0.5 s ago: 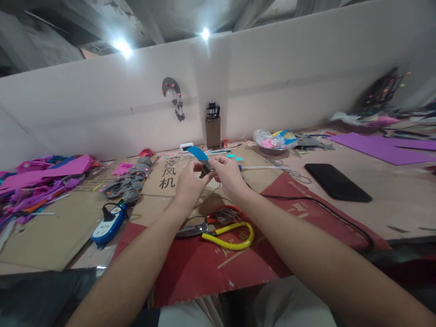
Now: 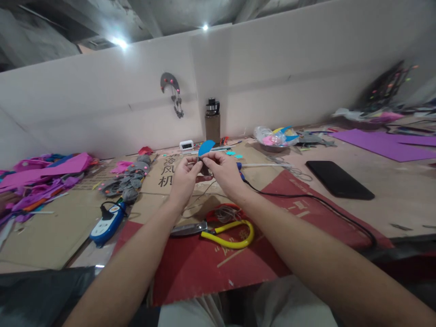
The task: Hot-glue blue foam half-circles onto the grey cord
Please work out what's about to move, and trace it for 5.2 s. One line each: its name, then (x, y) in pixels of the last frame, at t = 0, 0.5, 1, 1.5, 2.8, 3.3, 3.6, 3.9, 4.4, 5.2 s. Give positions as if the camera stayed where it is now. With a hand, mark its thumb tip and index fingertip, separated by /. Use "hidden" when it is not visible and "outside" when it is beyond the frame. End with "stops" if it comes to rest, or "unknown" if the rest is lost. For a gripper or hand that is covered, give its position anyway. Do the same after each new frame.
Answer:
blue and grey foam crescent with grey cord: (205, 154) (205, 154) (206, 154) (171, 146) (181, 146) (183, 147) (183, 147) (181, 146) stops
blue hot glue gun: (239, 167) (239, 167) (239, 167) (239, 167) (210, 148) (208, 151) (207, 151) (208, 150) (209, 148) (222, 161)
left hand: (203, 162)/(200, 160) (199, 160)/(195, 160) (199, 160)/(195, 160) (165, 152)/(164, 152) (175, 153)/(172, 153) (179, 153)/(176, 153) (178, 153)/(174, 153) (177, 153)/(172, 152) stops
right hand: (205, 159)/(202, 159) (204, 161)/(203, 160) (205, 160)/(205, 162) (204, 165)/(209, 174) (205, 162)/(204, 148) (204, 163)/(201, 147) (205, 163)/(202, 147) (205, 163)/(204, 145) (208, 162)/(206, 145) (221, 169)/(223, 170)

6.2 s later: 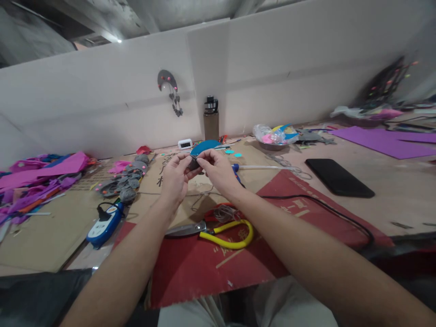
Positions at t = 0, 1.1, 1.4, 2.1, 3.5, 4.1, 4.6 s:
blue and grey foam crescent with grey cord: (200, 152) (168, 144) (170, 144) (185, 145) (195, 148) (200, 148) (199, 153)
left hand: (192, 158)/(189, 158) (162, 151)/(159, 153) (164, 150)/(160, 152) (177, 150)/(175, 150) (185, 154)/(186, 152) (190, 157)/(188, 155) (198, 159)/(198, 159)
right hand: (199, 159)/(199, 160) (203, 161)/(212, 161) (203, 152)/(213, 165) (191, 158)/(192, 159) (201, 153)/(200, 157) (206, 153)/(207, 155) (201, 156)/(201, 160)

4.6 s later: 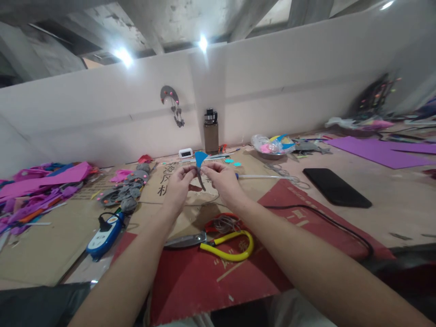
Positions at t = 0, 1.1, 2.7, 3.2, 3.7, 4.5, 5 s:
blue and grey foam crescent with grey cord: (200, 163) (191, 169) (172, 158) (174, 162) (177, 161) (173, 160) (172, 160)
blue hot glue gun: (237, 176) (237, 176) (223, 170) (201, 163) (198, 167) (201, 164) hidden
left hand: (199, 169)/(199, 168) (194, 177)/(191, 176) (174, 163)/(174, 165) (177, 166)/(176, 170) (180, 167)/(180, 169) (176, 165)/(176, 168) (175, 164)/(174, 168)
right hand: (202, 167)/(202, 170) (199, 178)/(196, 182) (223, 181)/(227, 181) (206, 175)/(204, 165) (202, 178)/(200, 170) (205, 174)/(203, 164) unknown

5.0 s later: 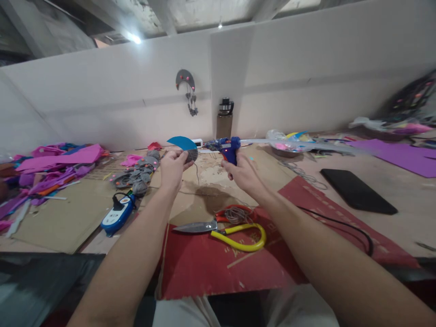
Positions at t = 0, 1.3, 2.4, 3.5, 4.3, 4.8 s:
blue and grey foam crescent with grey cord: (186, 146) (206, 151) (208, 150) (216, 152) (215, 152) (188, 142)
left hand: (189, 151)/(187, 155) (209, 157)/(205, 158) (207, 156)/(205, 155) (217, 160)/(211, 156) (209, 154)/(204, 156) (182, 146)/(180, 148)

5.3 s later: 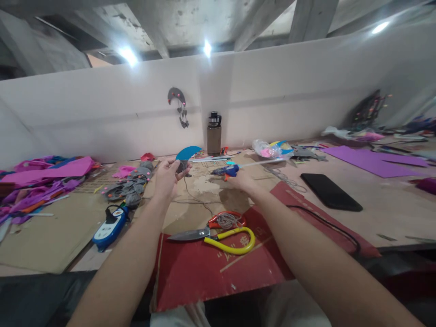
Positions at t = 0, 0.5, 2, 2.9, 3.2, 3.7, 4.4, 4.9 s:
blue and grey foam crescent with grey cord: (187, 155) (185, 160) (187, 157) (181, 154) (193, 158) (197, 157) (204, 160) (204, 160)
blue hot glue gun: (228, 171) (215, 157) (212, 161) (223, 159) (223, 179) (234, 179) hidden hidden
left hand: (181, 160)/(180, 160) (183, 163)/(182, 164) (183, 161)/(183, 161) (178, 159)/(177, 160) (189, 163)/(188, 162) (192, 163)/(189, 162) (198, 165)/(196, 165) (198, 165)/(196, 166)
right hand: (224, 178)/(228, 179) (212, 170)/(209, 163) (211, 172)/(210, 162) (216, 171)/(217, 168) (224, 176)/(230, 177) (198, 172)/(201, 171) (209, 164)/(207, 167) (210, 165)/(208, 167)

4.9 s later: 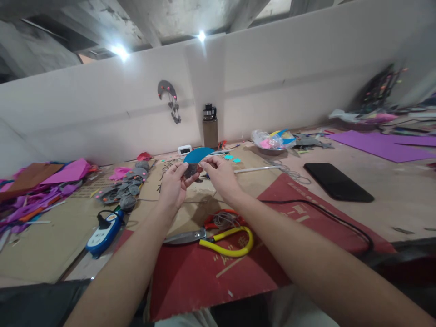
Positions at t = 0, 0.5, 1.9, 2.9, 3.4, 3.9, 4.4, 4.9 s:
blue and grey foam crescent with grey cord: (196, 158) (195, 159) (196, 159) (196, 159) (198, 159) (199, 166) (199, 168) (192, 165)
left hand: (189, 164)/(187, 165) (188, 163)/(186, 164) (188, 164)/(189, 165) (189, 163)/(192, 162) (191, 165)/(194, 167) (199, 169)/(203, 168) (203, 178)/(204, 170) unknown

